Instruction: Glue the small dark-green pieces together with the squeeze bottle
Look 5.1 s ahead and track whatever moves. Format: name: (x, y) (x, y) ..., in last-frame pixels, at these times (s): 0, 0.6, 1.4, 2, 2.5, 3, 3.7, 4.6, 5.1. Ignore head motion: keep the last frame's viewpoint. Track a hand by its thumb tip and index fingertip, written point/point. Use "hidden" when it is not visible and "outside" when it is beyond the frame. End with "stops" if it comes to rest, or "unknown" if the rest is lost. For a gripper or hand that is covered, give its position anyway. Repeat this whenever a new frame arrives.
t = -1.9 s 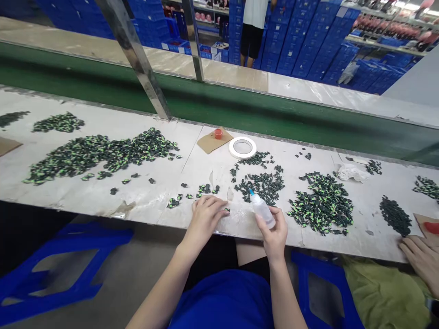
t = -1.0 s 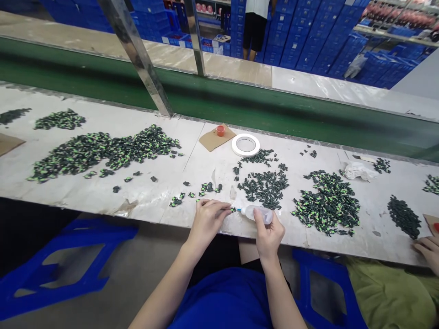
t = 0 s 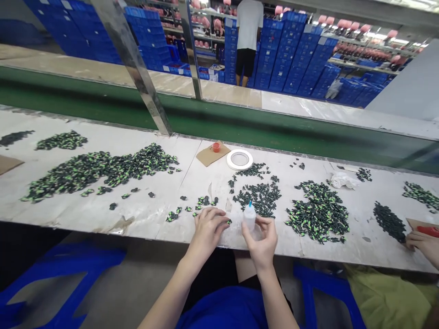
translucent glue squeeze bottle with blue tip: (250, 217) (240, 216) (240, 216) (240, 216) (240, 216) (240, 216) (240, 216) (255, 221) (279, 227)
small black and lime-green piece: (229, 221) (213, 219) (243, 237) (248, 233) (247, 232) (248, 239) (269, 233) hidden hidden
left hand: (225, 222)/(229, 221) (210, 221)/(212, 219) (239, 239)/(242, 237) (245, 236)/(251, 232) (244, 236)/(248, 231) (246, 241)/(244, 227) (243, 248)/(242, 237) (221, 201)/(224, 204) (230, 218)/(235, 220)
right hand: (244, 223)/(255, 219) (266, 223)/(268, 217) (274, 221)/(268, 216) (254, 233)/(249, 230) (251, 238)/(246, 232) (252, 243)/(251, 231) (276, 237)/(274, 228) (247, 224)/(254, 219) (280, 224)/(274, 221)

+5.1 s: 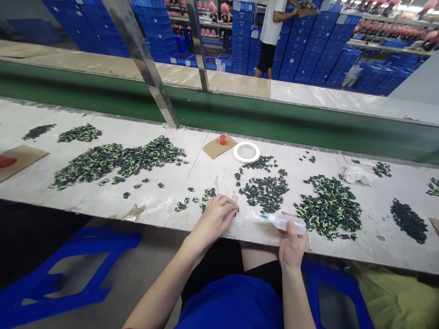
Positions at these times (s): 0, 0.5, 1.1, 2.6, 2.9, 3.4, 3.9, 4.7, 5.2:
translucent glue squeeze bottle with blue tip: (287, 222) (271, 221) (267, 218) (242, 205) stops
small black and lime-green piece: (237, 211) (242, 213) (244, 213) (219, 208) (229, 217) (251, 222) (256, 225) (262, 232) (265, 234)
left hand: (237, 211)/(241, 213) (239, 215)/(243, 212) (240, 214)/(242, 213) (216, 210)/(219, 208) (224, 219)/(227, 217) (247, 224)/(252, 220) (252, 227)/(257, 223) (257, 234)/(264, 231) (255, 239)/(261, 223)
right hand: (288, 219)/(282, 216) (267, 217)/(268, 223) (264, 215)/(264, 224) (267, 213)/(269, 210) (272, 211)/(270, 216) (266, 222)/(261, 218) (259, 226)/(254, 222) (265, 235)/(265, 216) (272, 232)/(271, 222)

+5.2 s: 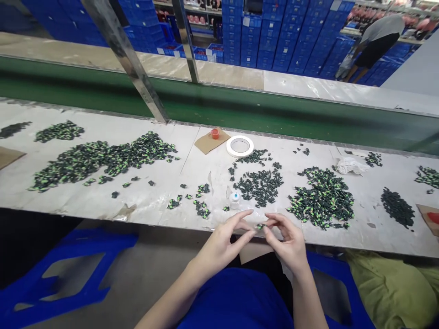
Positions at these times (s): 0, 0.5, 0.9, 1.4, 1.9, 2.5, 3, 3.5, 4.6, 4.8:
translucent glue squeeze bottle with blue tip: (235, 198) (235, 198) (251, 207) (278, 217) (266, 215) (265, 215) (279, 215) (244, 207) stops
small black and lime-green piece: hidden hidden hidden (241, 210) (242, 209) (242, 210) (241, 208) (226, 208) (246, 218) (247, 219)
left hand: (250, 232)/(255, 217) (196, 186)/(212, 183) (215, 189)/(221, 189) (237, 207)/(236, 207) (238, 211)/(241, 207) (238, 211)/(240, 208) (238, 211)/(241, 207) (220, 205)/(223, 205) (241, 219)/(248, 216) (239, 219)/(250, 218)
right hand: (267, 225)/(266, 215) (245, 211)/(257, 196) (241, 209)/(249, 203) (278, 214)/(275, 214) (266, 211)/(267, 223) (265, 210)/(266, 224) (279, 210)/(278, 214) (235, 209)/(247, 194) (252, 220)/(251, 210) (253, 222)/(251, 210)

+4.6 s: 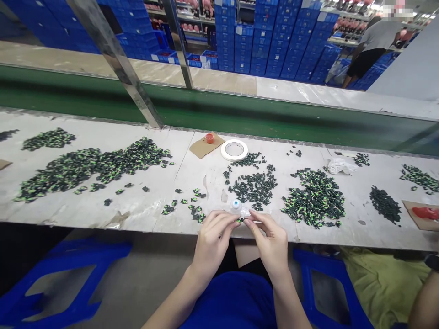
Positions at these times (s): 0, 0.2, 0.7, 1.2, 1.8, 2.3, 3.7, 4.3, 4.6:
translucent glue squeeze bottle with blue tip: (236, 207) (236, 207) (236, 207) (236, 207) (236, 207) (249, 211) (253, 216) (265, 212) (246, 207)
small black and lime-green piece: hidden hidden hidden hidden hidden (221, 211) (232, 212) stops
left hand: (235, 221)/(242, 218) (234, 221)/(244, 220) (243, 225)/(250, 220) (243, 227)/(249, 225) (202, 200)/(207, 196) (218, 208)/(224, 207) (228, 212)/(230, 208) stops
right hand: (247, 221)/(246, 212) (247, 223)/(245, 212) (250, 227)/(252, 208) (248, 229)/(251, 218) (278, 211)/(284, 203) (240, 213)/(248, 207) (253, 211)/(254, 220) (263, 210)/(265, 211) (240, 212)/(254, 204)

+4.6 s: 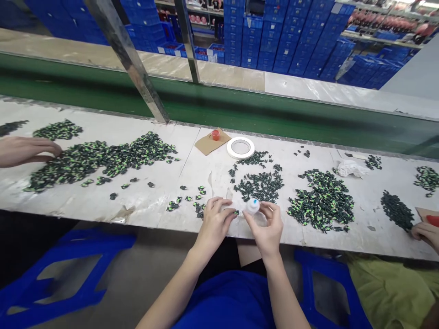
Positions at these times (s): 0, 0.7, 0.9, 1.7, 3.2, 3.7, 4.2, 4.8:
translucent glue squeeze bottle with blue tip: (252, 208) (244, 205) (244, 205) (244, 205) (244, 205) (245, 211) (282, 222) (267, 224)
small black and lime-green piece: (236, 212) (224, 211) (233, 217) (251, 225) hidden hidden hidden hidden
left hand: (232, 211)/(235, 211) (219, 215)/(220, 212) (229, 222)/(232, 218) (247, 228)/(252, 226) (207, 204)/(212, 200) (202, 190)/(207, 190) (236, 219)/(241, 215) (238, 218)/(241, 214)
right hand: (245, 212)/(260, 204) (277, 202)/(274, 204) (277, 201)/(273, 206) (256, 227)/(253, 231) (293, 215)/(298, 206) (239, 212)/(245, 205) (280, 219)/(277, 219) (265, 217)/(265, 225)

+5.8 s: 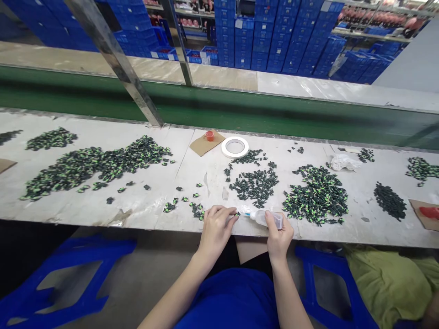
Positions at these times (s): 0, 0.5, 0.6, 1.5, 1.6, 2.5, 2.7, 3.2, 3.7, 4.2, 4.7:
translucent glue squeeze bottle with blue tip: (267, 218) (237, 202) (233, 199) stops
small black and lime-green piece: (237, 214) (228, 217) (220, 210) (245, 221) (247, 221) (244, 219) (244, 218) (246, 219) (248, 221) (250, 224) (250, 228)
small dark-green forked piece: hidden hidden hidden hidden (264, 209) (245, 210) stops
left hand: (234, 215)/(237, 212) (224, 217)/(229, 216) (214, 215)/(219, 215) (240, 224)/(244, 222) (243, 223)/(247, 221) (240, 221)/(245, 219) (241, 221)/(247, 218) (242, 221)/(248, 218) (245, 223)/(251, 221) (248, 226)/(248, 220) (248, 231)/(241, 225)
right hand: (268, 212)/(269, 223) (229, 207)/(240, 196) (229, 208)/(240, 192) (264, 210)/(262, 214) (265, 210)/(262, 213) (257, 208)/(255, 213) (261, 210)/(256, 212) (251, 220)/(241, 215) (253, 223)/(243, 219) (255, 229)/(249, 227) (257, 231)/(251, 231)

